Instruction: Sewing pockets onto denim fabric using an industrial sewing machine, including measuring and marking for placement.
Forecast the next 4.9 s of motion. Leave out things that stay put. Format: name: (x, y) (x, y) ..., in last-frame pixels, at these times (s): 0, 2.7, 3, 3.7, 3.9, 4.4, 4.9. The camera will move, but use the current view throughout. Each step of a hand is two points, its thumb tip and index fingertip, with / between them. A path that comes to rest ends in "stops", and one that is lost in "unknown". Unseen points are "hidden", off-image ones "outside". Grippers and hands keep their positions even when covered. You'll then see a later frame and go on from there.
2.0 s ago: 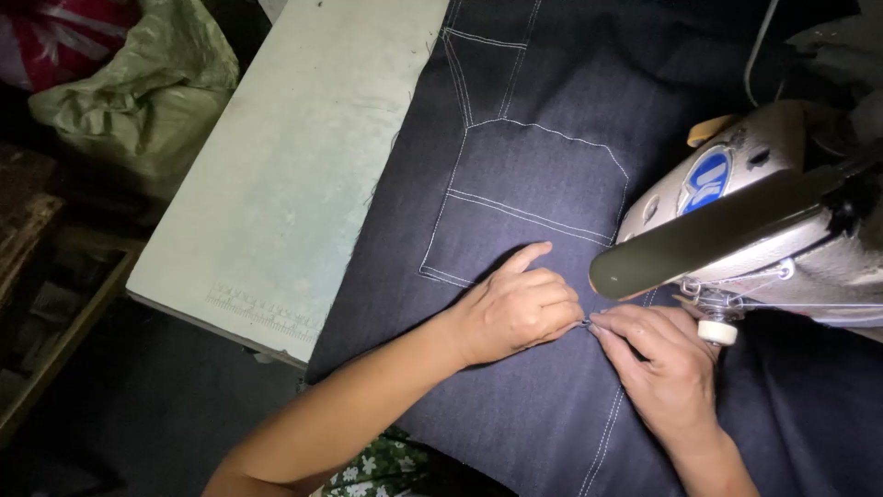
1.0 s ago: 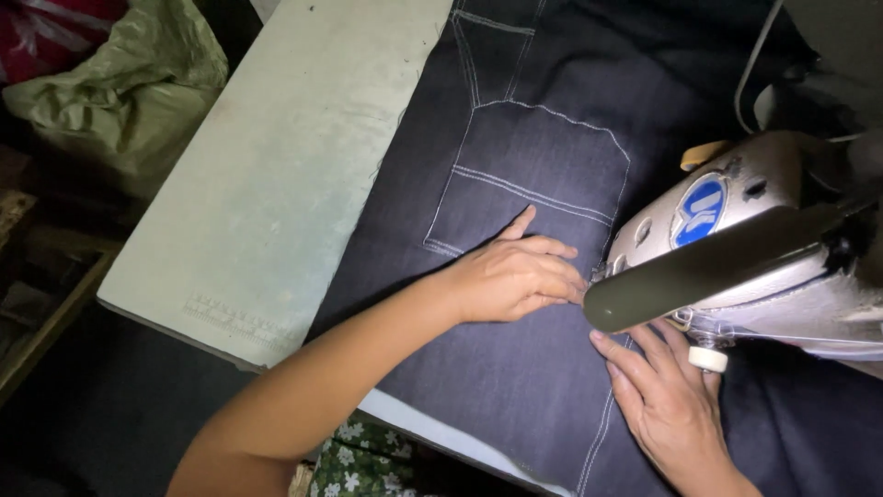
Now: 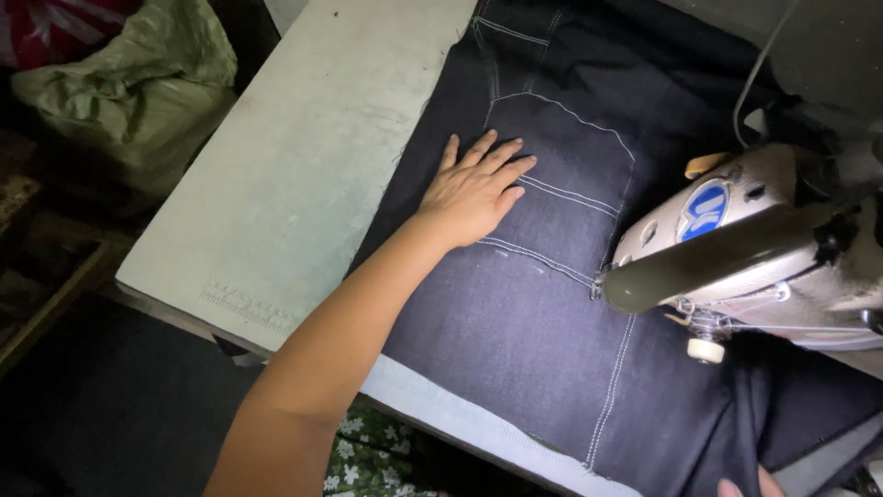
dark denim garment with pockets: (552, 235) (503, 293) (533, 321) (535, 295) (553, 289) (556, 265) (565, 243)
left hand: (521, 190)/(530, 163) (447, 257)/(451, 225) (450, 382)/(456, 389) (554, 334)/(578, 303) (561, 307)/(589, 275) (540, 368)/(567, 345) (550, 317)/(579, 302)

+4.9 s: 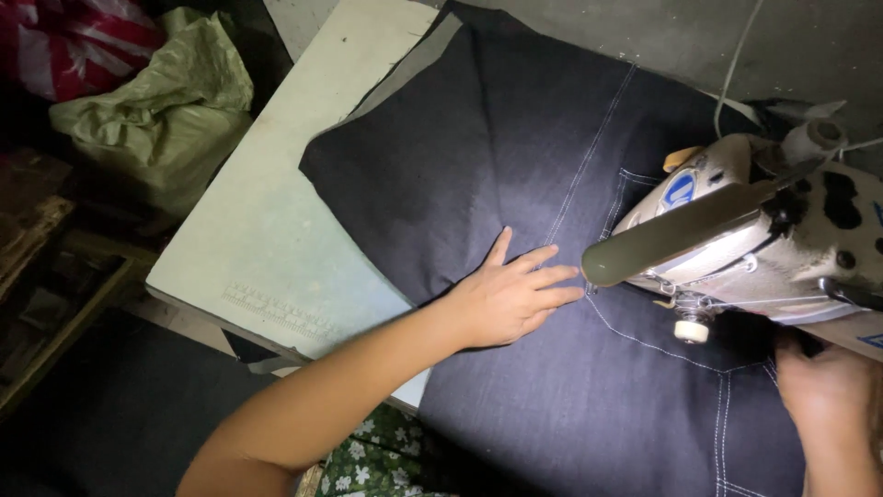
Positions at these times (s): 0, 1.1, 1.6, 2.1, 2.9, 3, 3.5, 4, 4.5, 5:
dark denim garment with pockets: (566, 242) (572, 256) (566, 266) (560, 265) (557, 264) (555, 264) (556, 278) (550, 277) (563, 248) (572, 232)
left hand: (551, 309)/(578, 293) (563, 334)/(577, 282) (564, 348)/(583, 313) (562, 318)/(585, 288) (560, 300)/(584, 274) (555, 288)/(583, 268) (514, 351)/(548, 340) (529, 374)/(562, 361) (546, 306)/(578, 302) (547, 268)/(567, 262)
right hand: (784, 332)/(821, 307) (796, 374)/(785, 355) unknown

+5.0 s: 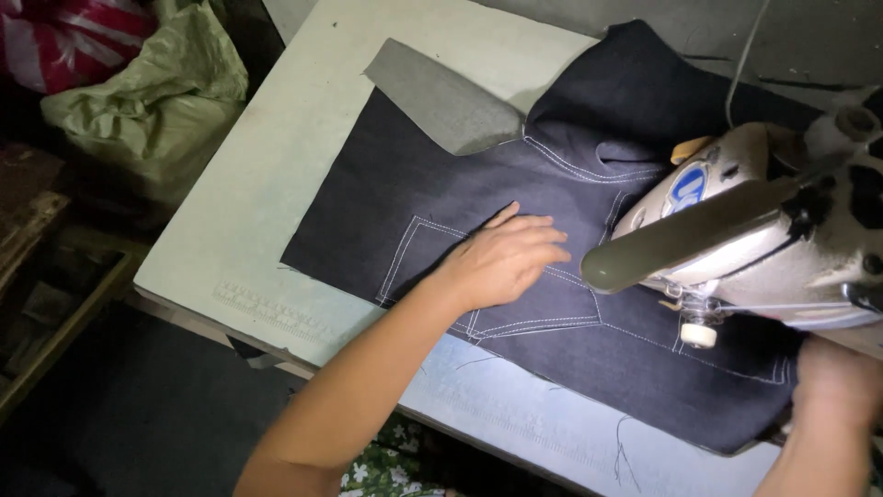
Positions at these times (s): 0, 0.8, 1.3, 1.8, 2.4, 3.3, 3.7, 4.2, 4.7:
dark denim garment with pockets: (573, 228) (573, 223) (625, 289) (618, 285) (592, 232) (622, 297) (624, 295) (609, 228) (599, 218)
left hand: (545, 266)/(566, 260) (518, 298)/(525, 270) (542, 319)/(579, 304) (553, 295)/(583, 286) (548, 280)/(572, 289) (564, 414)/(593, 356) (559, 390)/(586, 372) (551, 367)/(585, 348) (558, 336)/(590, 319)
right hand: (857, 295)/(857, 276) (806, 339)/(835, 320) (791, 446)/(766, 419) (773, 325)/(827, 287) (777, 312)/(800, 289) (683, 462)/(652, 424) (688, 428)/(654, 392) (705, 364)/(689, 344) (717, 316)/(721, 329)

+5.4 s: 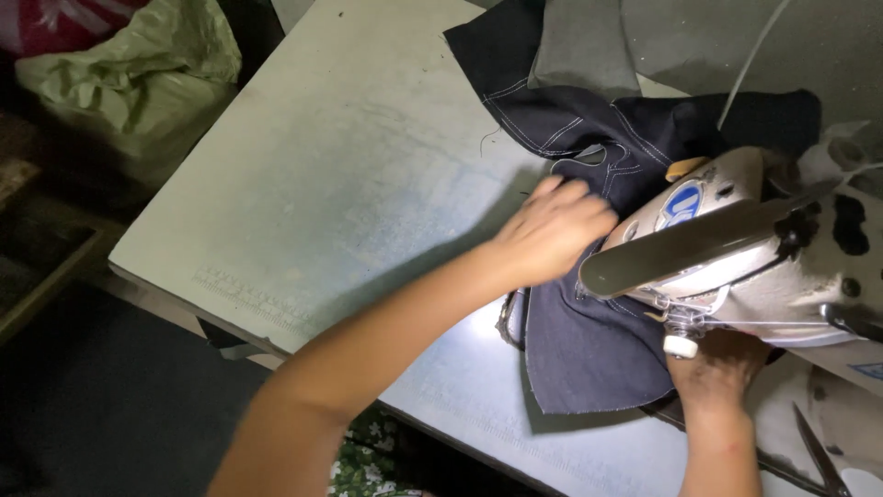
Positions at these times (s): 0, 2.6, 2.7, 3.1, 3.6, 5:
dark denim garment with pockets: (607, 193) (442, 144) (476, 144) (504, 160) (503, 156) (512, 163)
left hand: (591, 234)/(605, 232) (496, 171)/(512, 161) (491, 179)/(512, 164) (480, 192)/(494, 180) (483, 192)/(496, 180) (488, 193)/(498, 184)

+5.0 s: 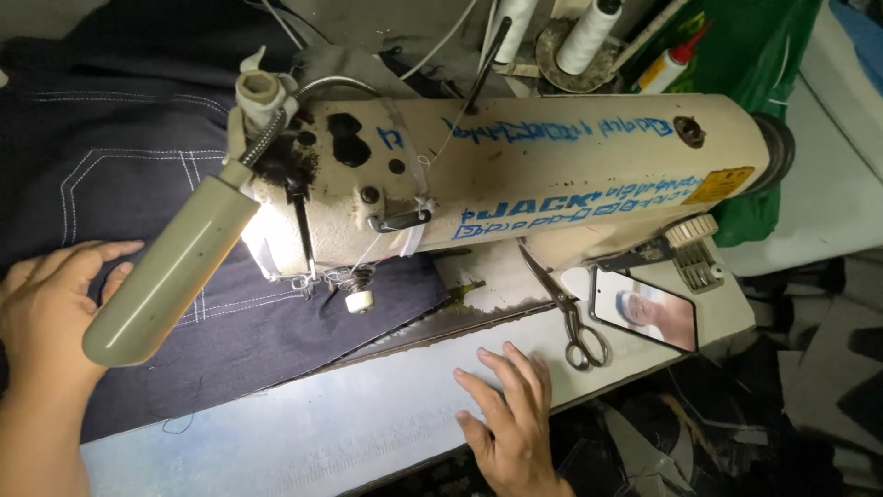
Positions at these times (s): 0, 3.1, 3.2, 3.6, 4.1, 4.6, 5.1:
dark denim garment with pockets: (131, 221) outside outside outside outside outside outside
metal tailor's scissors: (570, 312) (570, 312) (538, 300) (378, 348) (331, 372) (274, 424) (268, 435)
left hand: (124, 269)/(135, 250) (70, 468)/(24, 406) (78, 478)/(86, 425) (225, 422)/(229, 444) (235, 428)/(234, 435) (225, 407)/(223, 416) (171, 451)/(169, 391)

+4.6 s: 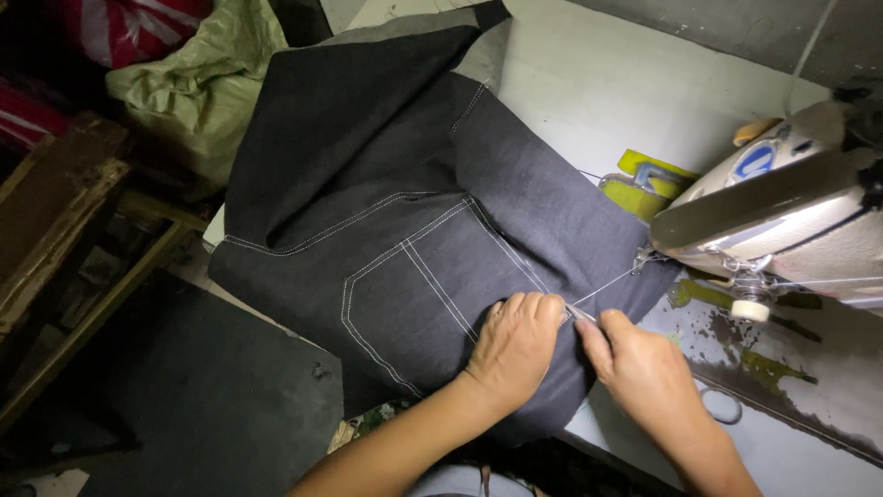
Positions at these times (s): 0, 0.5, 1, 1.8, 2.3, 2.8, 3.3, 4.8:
dark denim garment with pockets: (428, 235) (429, 236) (425, 236) (419, 225) (396, 222) (397, 221) (427, 277) (464, 259)
metal tailor's scissors: (655, 359) (658, 362) (595, 322) (682, 376) (592, 416) (562, 371) hidden (849, 453)
left hand: (559, 314)/(553, 319) (509, 316)/(539, 278) (515, 314)/(539, 263) (581, 339)/(588, 283) (466, 285)/(484, 273) (467, 289)/(484, 276) (452, 320)/(483, 322) (384, 200)/(358, 171)
right hand: (582, 336)/(616, 349) (588, 340)/(622, 345) (583, 333)/(624, 354) (681, 365)/(672, 385) (561, 348)/(582, 370) (552, 314)/(573, 349) unknown

